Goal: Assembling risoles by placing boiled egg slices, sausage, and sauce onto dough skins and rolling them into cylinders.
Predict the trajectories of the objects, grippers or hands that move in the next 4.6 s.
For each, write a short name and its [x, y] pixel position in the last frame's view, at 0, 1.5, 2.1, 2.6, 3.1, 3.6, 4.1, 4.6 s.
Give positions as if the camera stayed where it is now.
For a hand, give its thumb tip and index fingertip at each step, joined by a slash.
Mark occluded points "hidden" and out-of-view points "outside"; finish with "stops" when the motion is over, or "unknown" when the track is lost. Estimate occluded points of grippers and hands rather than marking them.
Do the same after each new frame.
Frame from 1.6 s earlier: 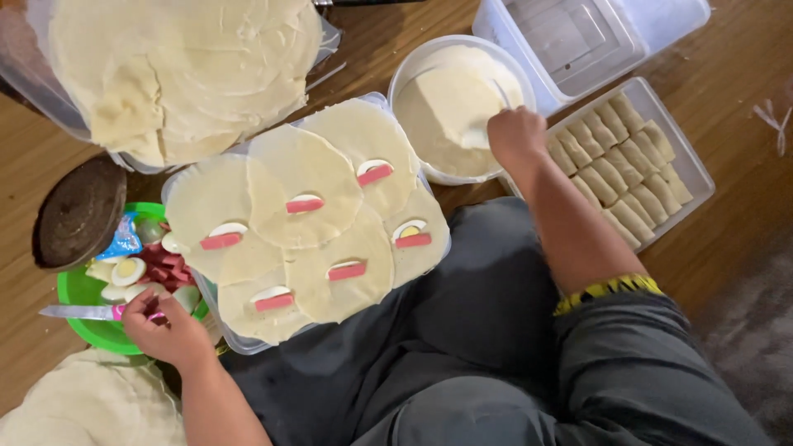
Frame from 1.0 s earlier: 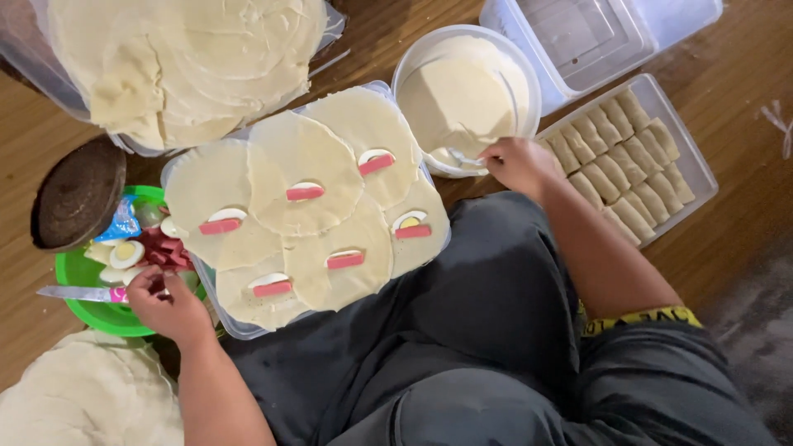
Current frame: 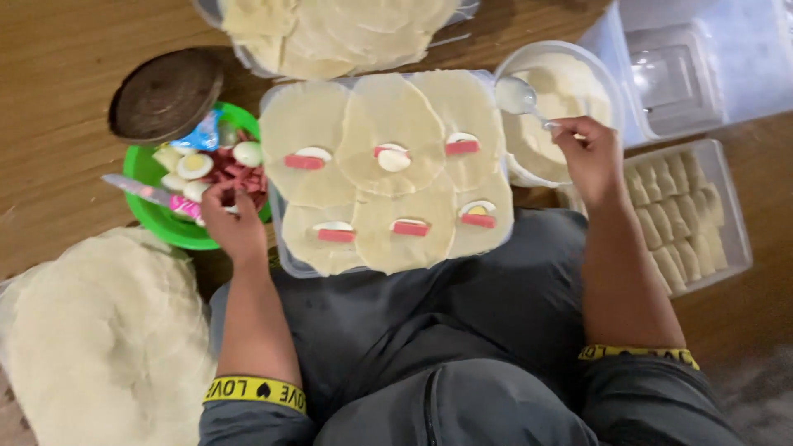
metal spoon: [530, 108] [541, 169] [530, 201] [555, 162] [558, 179] [509, 160] [557, 179] [434, 160]
right hand: [557, 134]/[553, 132] [565, 164]/[564, 169] [557, 219]/[554, 212] [576, 161]/[580, 167] [588, 197]/[586, 188] [547, 187]/[548, 190] [585, 178]/[584, 181] [471, 183]/[465, 176]

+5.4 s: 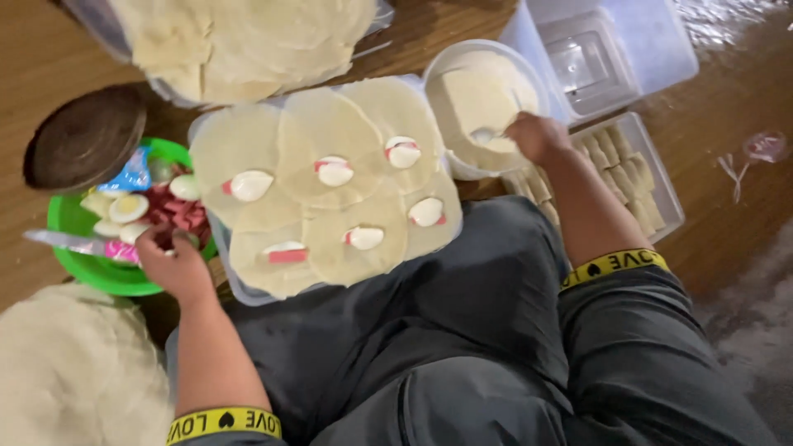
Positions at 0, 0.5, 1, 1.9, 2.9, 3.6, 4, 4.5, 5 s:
metal spoon: [493, 134] [483, 164] [301, 244] [373, 227] [289, 221] [401, 116] [467, 137] [448, 145] [448, 145]
filled dough skin (risole): [331, 151] [331, 151] [331, 151] [331, 151] [331, 151] [331, 151] [331, 151] [305, 148] [300, 145]
left hand: [178, 234]/[165, 229] [178, 238]/[162, 236] [160, 236]/[146, 230] [167, 237]/[155, 235] [162, 239]/[149, 234] [161, 236]/[139, 236] [290, 218]/[281, 208] [286, 200]/[272, 199] [274, 188]/[267, 189]
right hand: [515, 137]/[511, 135] [506, 176]/[504, 171] [347, 244]/[335, 239] [412, 233]/[406, 230] [342, 224]/[332, 222] [444, 141]/[438, 134] [492, 137]/[496, 140] [317, 189]/[324, 181] [304, 178]/[310, 175]

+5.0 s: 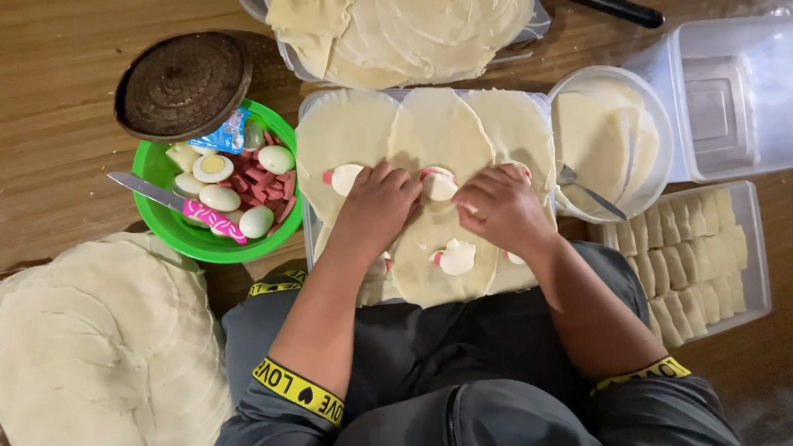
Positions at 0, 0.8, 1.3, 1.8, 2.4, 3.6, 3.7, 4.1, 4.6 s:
filled dough skin (risole): [439, 159] [434, 146] [455, 160] [447, 149] [443, 149] [449, 120] [457, 117] [484, 124] [593, 272]
left hand: [420, 202]/[409, 200] [379, 185]/[383, 197] [432, 197]/[432, 193] [435, 205]/[440, 167] [428, 163]/[423, 157] [426, 117]/[424, 112] [444, 116]/[448, 104] [481, 156]/[480, 119] [507, 236]/[580, 226]
right hand: [457, 202]/[465, 201] [421, 186]/[421, 177] [496, 185]/[495, 186] [462, 189]/[458, 186] [457, 176]/[458, 165] [478, 125]/[476, 117] [469, 134]/[472, 111] [492, 139]/[508, 89] [603, 369]/[627, 269]

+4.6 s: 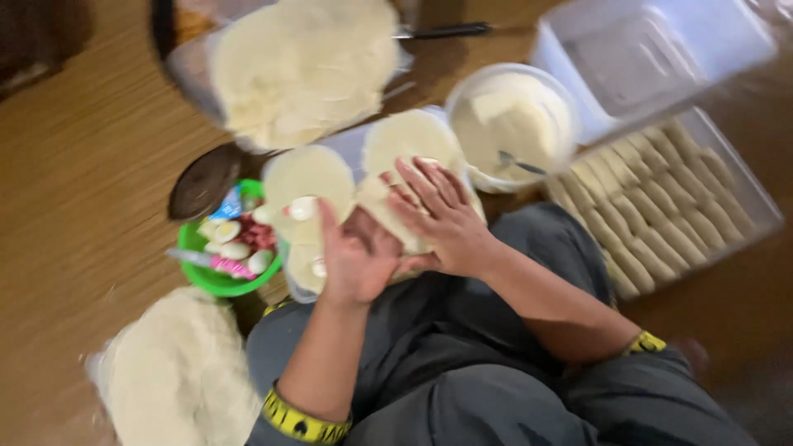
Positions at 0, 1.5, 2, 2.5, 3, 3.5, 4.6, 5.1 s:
filled dough skin (risole): hidden [376, 251] [364, 242] [355, 239] [357, 239] [367, 233] [361, 234] [358, 231]
left hand: [316, 205]/[383, 182] [376, 303]/[368, 287] [352, 255]/[342, 251] [343, 265]/[348, 264] [339, 265]/[331, 274] [365, 267]/[364, 258] [369, 268]/[358, 244] [365, 253]/[353, 245]
right hand: [403, 277]/[385, 198] [450, 263]/[442, 249] [382, 244]/[375, 242] [362, 270]/[357, 255] [382, 240]/[367, 238] [390, 243]/[387, 243] [373, 257]/[370, 248] [369, 252]/[369, 242]

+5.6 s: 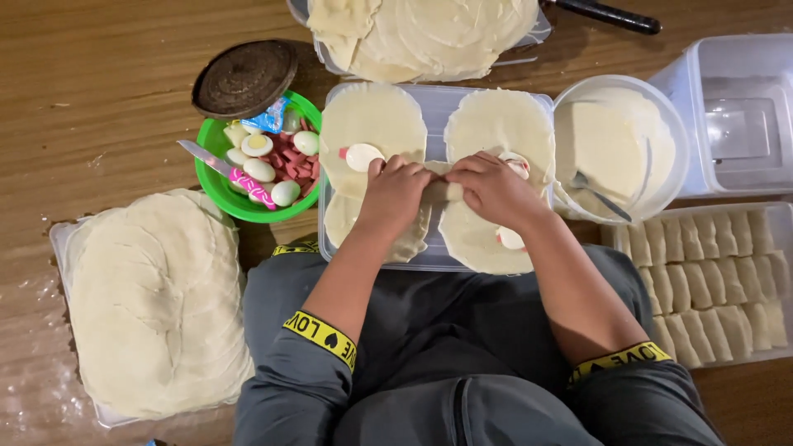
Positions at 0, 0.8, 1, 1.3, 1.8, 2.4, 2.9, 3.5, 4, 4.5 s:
filled dough skin (risole): [437, 182] [438, 167] [457, 164] [450, 187] [606, 229] [792, 334] [753, 332] hidden hidden hidden
filled dough skin (risole): [369, 136] [369, 136] [369, 136] [369, 136] [369, 136] [369, 136] [369, 136] [369, 136] [405, 161] [403, 152]
left hand: [430, 185]/[430, 183] [425, 154]/[418, 152] [444, 182]/[439, 158] [463, 213]/[455, 180] [612, 249]/[624, 241] [439, 256]/[447, 239] [307, 151]/[317, 166] [365, 193]/[355, 182] [372, 192]/[368, 189] [365, 160]/[363, 154]
right hand: [464, 186]/[455, 183] [462, 165]/[467, 158] [464, 179]/[464, 152] [470, 254]/[484, 165] [580, 263]/[609, 209] [781, 345]/[789, 332] [745, 345]/[744, 340] [510, 208]/[504, 193] [397, 215]/[398, 203] [376, 184]/[373, 166]

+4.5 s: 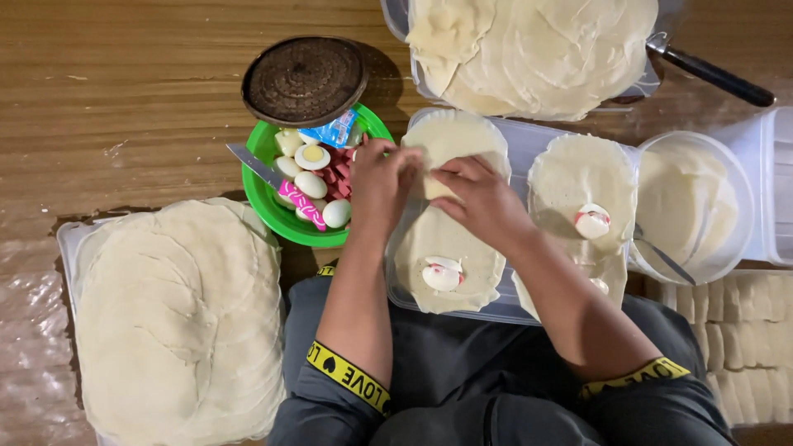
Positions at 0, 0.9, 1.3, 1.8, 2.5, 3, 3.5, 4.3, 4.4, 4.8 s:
filled dough skin (risole): [449, 161] [463, 161] [459, 162] [455, 161] [458, 144] [470, 126] [464, 148] [471, 140] [474, 151] [535, 242]
left hand: [419, 168]/[417, 160] [441, 184]/[441, 178] [435, 191]/[436, 158] [436, 198]/[440, 174] [446, 153]/[437, 135] [455, 123]/[457, 116] [440, 156]/[440, 134] [479, 168]/[480, 126] [493, 184]/[492, 138] [586, 292]/[584, 251]
right hand: [435, 199]/[435, 178] [494, 202]/[491, 195] [479, 188]/[472, 180] [454, 199]/[450, 171] [471, 155]/[469, 148] [493, 125]/[478, 119] [484, 160]/[478, 135] [485, 151]/[492, 106] [510, 197]/[538, 110] [586, 376]/[631, 267]

